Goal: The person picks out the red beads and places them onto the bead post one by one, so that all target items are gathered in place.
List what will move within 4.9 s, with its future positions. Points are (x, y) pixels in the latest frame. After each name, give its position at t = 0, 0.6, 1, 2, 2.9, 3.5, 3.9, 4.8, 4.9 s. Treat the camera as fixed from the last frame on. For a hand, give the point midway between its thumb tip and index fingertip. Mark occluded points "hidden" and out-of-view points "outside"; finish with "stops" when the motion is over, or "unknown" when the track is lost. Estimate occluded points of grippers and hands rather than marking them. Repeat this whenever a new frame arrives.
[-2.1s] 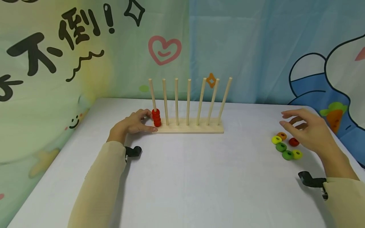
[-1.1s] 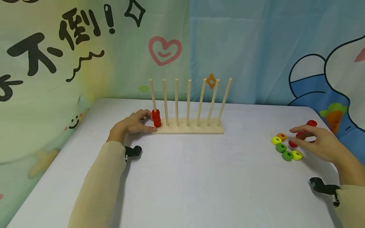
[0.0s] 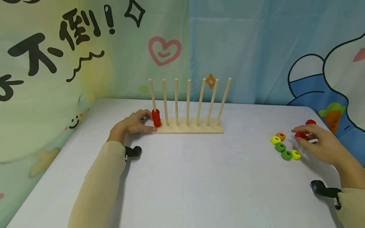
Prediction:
red wooden bead: (301, 136) (293, 126) (283, 121) (261, 110) (239, 109) (227, 111) (214, 111) (190, 110) (188, 109)
right hand: (294, 136) (289, 127) (279, 122) (258, 110) (238, 111) (226, 114) (216, 113) (193, 111) (190, 111)

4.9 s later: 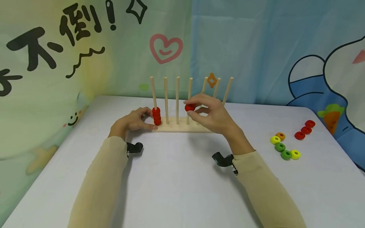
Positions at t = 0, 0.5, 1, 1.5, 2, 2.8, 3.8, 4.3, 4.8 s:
red wooden bead: (190, 108) (180, 108) (170, 103) (158, 95) (157, 81) (152, 92) (155, 106) stops
right hand: (192, 110) (182, 111) (173, 103) (162, 97) (158, 82) (154, 78) (177, 101) (196, 116) (220, 125)

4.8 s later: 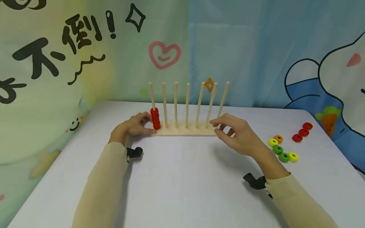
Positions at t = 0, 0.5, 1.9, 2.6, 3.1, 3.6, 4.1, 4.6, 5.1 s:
right hand: (217, 128) (243, 126) (272, 128) (289, 132) (293, 137) (294, 140) (296, 142) (296, 142) (292, 130)

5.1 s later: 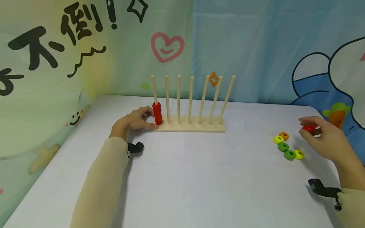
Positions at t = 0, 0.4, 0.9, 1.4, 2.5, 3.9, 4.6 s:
red wooden bead: (309, 129) (297, 124) (281, 119) (272, 115) (249, 106) (215, 104) (195, 106)
right hand: (300, 127) (292, 124) (278, 120) (265, 114) (246, 108) (216, 107) (196, 108)

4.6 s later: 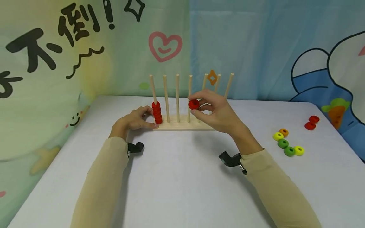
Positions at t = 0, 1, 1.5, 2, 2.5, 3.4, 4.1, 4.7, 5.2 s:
red wooden bead: (194, 104) (175, 100) (166, 93) (157, 82) (156, 74) (155, 100) stops
right hand: (195, 107) (179, 104) (170, 96) (161, 85) (158, 77) (154, 81) (163, 89) (188, 98) (207, 104)

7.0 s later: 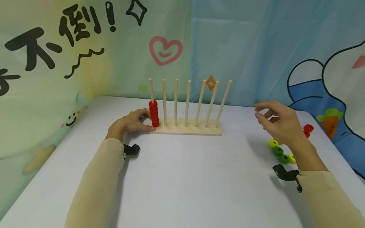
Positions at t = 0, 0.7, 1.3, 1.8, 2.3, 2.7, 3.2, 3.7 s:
right hand: (258, 112) (275, 117) (290, 114) (294, 116) (296, 122) (299, 127) (301, 130) (303, 134)

